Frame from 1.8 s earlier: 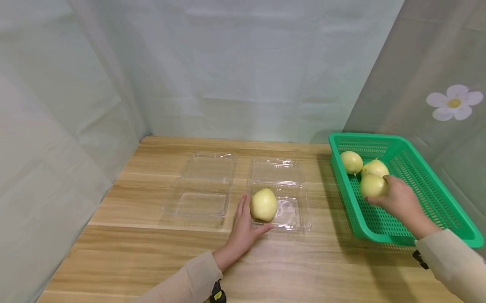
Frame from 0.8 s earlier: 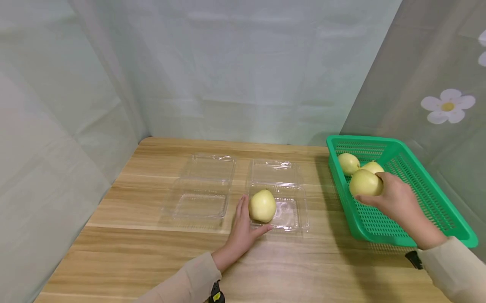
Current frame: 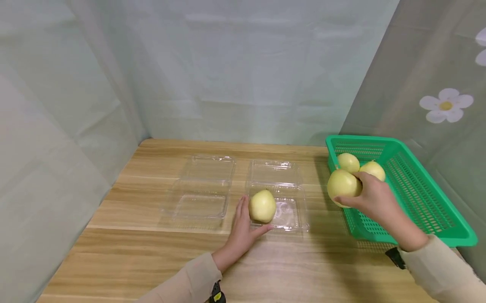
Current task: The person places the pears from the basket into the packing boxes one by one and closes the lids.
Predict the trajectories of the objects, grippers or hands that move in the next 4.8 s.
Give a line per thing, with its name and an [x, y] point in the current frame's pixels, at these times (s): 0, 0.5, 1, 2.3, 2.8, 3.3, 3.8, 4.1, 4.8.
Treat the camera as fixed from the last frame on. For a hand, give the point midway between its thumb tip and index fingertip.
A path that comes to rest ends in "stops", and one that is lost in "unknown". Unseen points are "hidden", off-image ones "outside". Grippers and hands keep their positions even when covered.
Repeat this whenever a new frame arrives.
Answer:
yellow pear: [343, 187] [328, 188] [313, 193] [294, 201] [289, 204] [288, 205] stops
right hand: [337, 191] [320, 192] [305, 197] [286, 204] [281, 207] [280, 205] [279, 210] stops

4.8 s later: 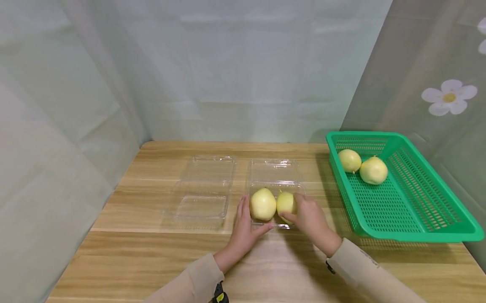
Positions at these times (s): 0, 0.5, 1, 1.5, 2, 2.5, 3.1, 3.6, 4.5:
left hand: [252, 211] [252, 210] [251, 210] [249, 207] [244, 182] [244, 168] [243, 171] [243, 174] [245, 179]
right hand: [279, 209] [279, 207] [280, 201] [285, 194] [291, 183] [300, 171] [296, 172] stops

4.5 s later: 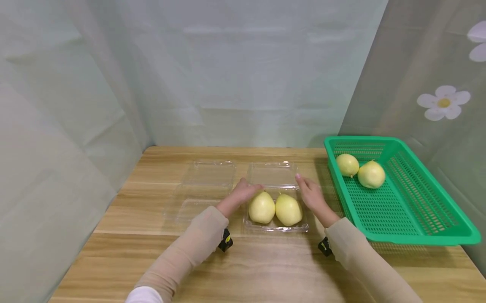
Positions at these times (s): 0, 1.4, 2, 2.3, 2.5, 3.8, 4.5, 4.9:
left hand: [244, 183] [242, 178] [242, 175] [242, 174] [242, 173] [245, 174] [241, 174] [241, 175]
right hand: [292, 177] [296, 173] [297, 171] [298, 170] [298, 169] [300, 172] [301, 177] [302, 180]

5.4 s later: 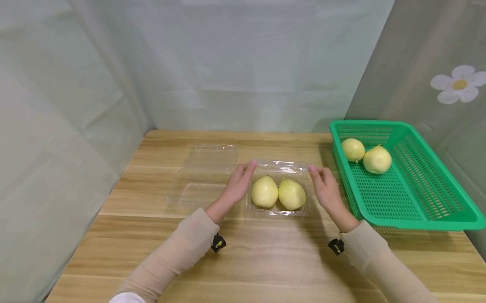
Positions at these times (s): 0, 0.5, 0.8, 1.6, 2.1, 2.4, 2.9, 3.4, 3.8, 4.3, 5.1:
clear plastic clamshell box: [279, 188] [279, 185] [279, 184] [279, 184] [279, 184] [279, 184] [278, 183] [279, 179] [279, 177] [280, 179] [279, 185]
right hand: [305, 169] [307, 168] [308, 166] [307, 165] [305, 162] [302, 163] [301, 163] [304, 159] [305, 158] [307, 157] [303, 160]

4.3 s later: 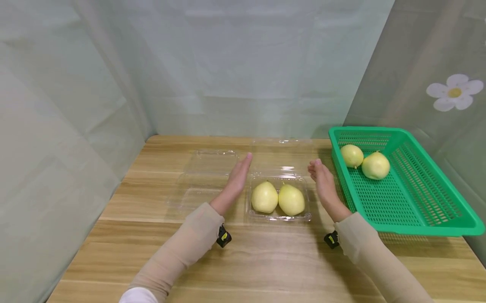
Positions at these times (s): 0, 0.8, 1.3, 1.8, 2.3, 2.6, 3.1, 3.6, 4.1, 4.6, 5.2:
clear plastic clamshell box: [279, 184] [279, 189] [280, 194] stops
left hand: [241, 156] [245, 163] [242, 170] [242, 183] [243, 191] [245, 198] [247, 207] [244, 210] [244, 214] stops
right hand: [307, 162] [302, 165] [307, 174] [307, 188] [303, 198] [301, 203] [301, 209] [301, 213] [300, 216] stops

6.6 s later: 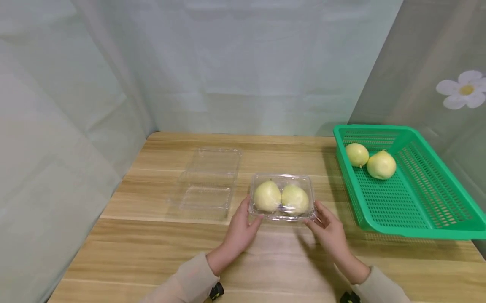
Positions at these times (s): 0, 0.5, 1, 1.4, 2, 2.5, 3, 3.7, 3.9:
yellow pear: [295, 199] [296, 196] [299, 188] [300, 182] [302, 176] stops
clear plastic clamshell box: [282, 198] [283, 193] [285, 185] [288, 179] [290, 173] stops
left hand: [248, 205] [250, 200] [253, 193] [256, 188] [259, 182] [261, 180] [251, 172] [206, 154] [187, 155]
right hand: [303, 211] [304, 205] [307, 197] [309, 190] [310, 184] [311, 183] [310, 177] [260, 187] [254, 188]

